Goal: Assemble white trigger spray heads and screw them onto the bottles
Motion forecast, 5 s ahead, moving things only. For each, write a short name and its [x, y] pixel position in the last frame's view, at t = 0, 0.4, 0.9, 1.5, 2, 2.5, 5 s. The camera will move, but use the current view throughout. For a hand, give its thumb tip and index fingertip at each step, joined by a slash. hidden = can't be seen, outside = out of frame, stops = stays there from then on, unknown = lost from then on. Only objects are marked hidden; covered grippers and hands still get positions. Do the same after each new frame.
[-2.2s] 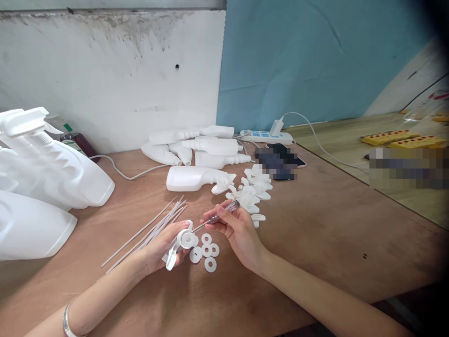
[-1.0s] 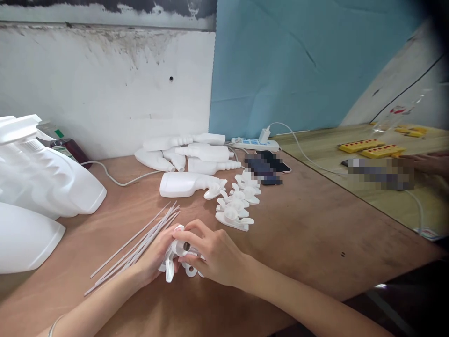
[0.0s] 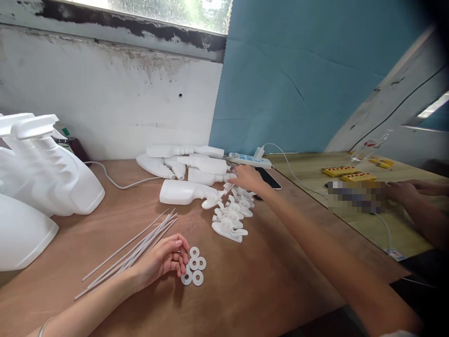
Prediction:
clear-handled screwdriver: hidden hidden [211, 216] [202, 270] stops
left hand: [185, 240]/[187, 250] [187, 245]/[186, 252] [188, 246]/[188, 251] stops
right hand: [230, 180]/[236, 178] [231, 185]/[235, 179] [202, 218]/[204, 217] [225, 188]/[217, 185] [230, 181]/[228, 180] [237, 183]/[236, 186] unknown

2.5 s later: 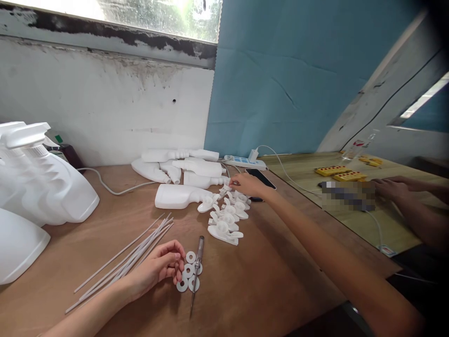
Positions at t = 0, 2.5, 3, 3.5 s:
white plastic bottle: [62, 189] hidden hidden [159, 233]
white trigger spray head: [28, 136] hidden hidden [75, 158]

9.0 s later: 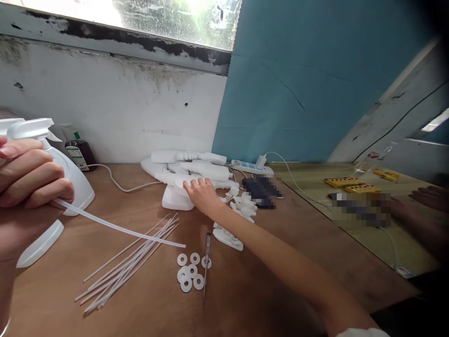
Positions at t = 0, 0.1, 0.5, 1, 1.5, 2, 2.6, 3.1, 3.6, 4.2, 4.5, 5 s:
white trigger spray head: hidden hidden hidden [172, 232] [207, 249] [197, 261] [194, 275] [197, 268] [216, 249] [206, 258] stops
thin translucent dip tube: hidden hidden hidden hidden [124, 263] [128, 256] [132, 260] [136, 258] [129, 243] [130, 238] [122, 240] hidden
bunch of thin dip tubes: [130, 262] [130, 262] [130, 262] [130, 262] [130, 262] [130, 262] [130, 262] [130, 262] [130, 262] [130, 262] [141, 250] [142, 248]
right hand: [192, 191]/[185, 183] [190, 194]/[185, 184] [168, 204]/[170, 186] [176, 285]/[154, 233] [229, 305]/[198, 234] [183, 289]/[187, 264] [180, 309]/[185, 280] [180, 296]/[180, 289] [197, 266]/[192, 252] [208, 242]/[187, 250] [205, 244]/[187, 250] [203, 245]/[188, 255]

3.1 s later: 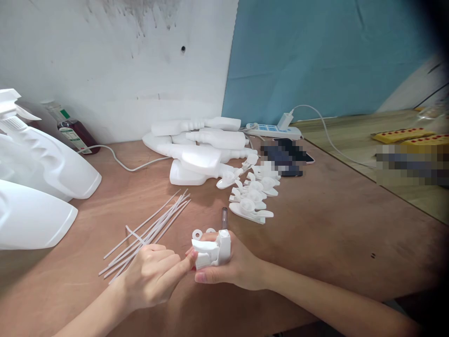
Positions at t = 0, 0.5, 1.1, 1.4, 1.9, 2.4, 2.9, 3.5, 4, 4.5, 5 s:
white trigger spray head: [213, 250] [235, 229] [223, 240] [222, 239] [222, 241] [222, 241] [219, 242] [215, 248] [201, 256] [200, 253] [205, 227]
thin translucent dip tube: [143, 242] [135, 227] [136, 220] [132, 221] hidden hidden hidden hidden hidden hidden hidden
bunch of thin dip tubes: [150, 232] [150, 232] [150, 232] [155, 228] [156, 227] [158, 222] [151, 225] [150, 226] [151, 226] [150, 229] [149, 233]
left hand: [180, 266]/[199, 253] [165, 228]/[177, 211] [175, 234]/[184, 220] [150, 216]/[152, 213] [165, 215]/[155, 196] [161, 219]/[164, 204] [159, 217]/[164, 207] [166, 219]/[163, 203] [162, 216]/[162, 205] [167, 221]/[165, 211] [171, 228]/[177, 225]
right hand: [195, 282]/[196, 272] [213, 250]/[207, 233] [225, 223]/[200, 231] [222, 225]/[200, 230] [219, 226]/[202, 235] [218, 223]/[204, 236] [217, 224]/[202, 236] [212, 235]/[198, 242] [204, 268]/[207, 253] [202, 264]/[206, 250] [215, 233]/[214, 234]

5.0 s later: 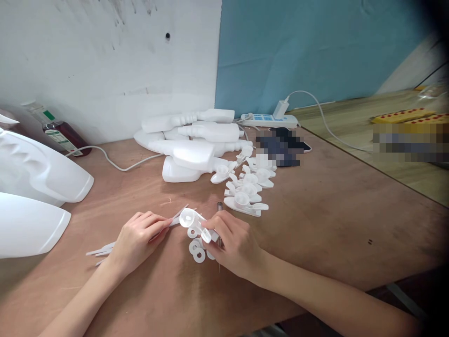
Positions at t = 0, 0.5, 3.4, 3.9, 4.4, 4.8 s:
clear-handled screwdriver: [220, 208] [220, 208] [183, 268] [176, 243] [190, 207] [194, 212]
white trigger spray head: [198, 225] [202, 214] [186, 240] [185, 238] [187, 239] [189, 241]
white ring gasket: [187, 218] [193, 207] [183, 244] [182, 240] [187, 241] [189, 244]
left hand: [165, 227]/[171, 223] [159, 220]/[162, 214] [183, 244]/[174, 248] [183, 242]/[175, 246] stops
right hand: [208, 230]/[206, 231] [215, 220]/[211, 224] [176, 277]/[175, 286] [178, 251]/[158, 262] [198, 208]/[198, 185] [202, 213]/[202, 194]

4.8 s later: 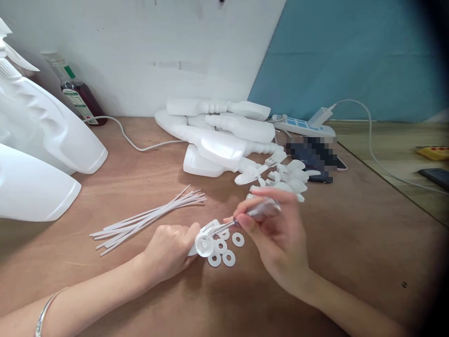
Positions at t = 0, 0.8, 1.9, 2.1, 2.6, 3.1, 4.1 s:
clear-handled screwdriver: [239, 220] [233, 220] [231, 223] [230, 223] [249, 213] [235, 227] [220, 256]
white trigger spray head: [205, 242] [204, 242] [204, 242] [204, 242] [195, 229] [192, 226] [182, 212]
white ring gasket: [204, 244] [205, 248] [204, 247] [204, 246] [225, 233] [215, 248] [184, 251]
left hand: [197, 243]/[191, 242] [197, 242]/[191, 244] [197, 242]/[192, 242] [196, 243]/[191, 241] [197, 234]/[190, 235] [197, 230]/[188, 237] [192, 221]/[187, 227]
right hand: [242, 220]/[252, 200] [235, 215]/[243, 198] [231, 213]/[239, 197] [233, 209]/[237, 198] [254, 201]/[264, 188] [235, 229]/[237, 213] [216, 264]/[210, 270]

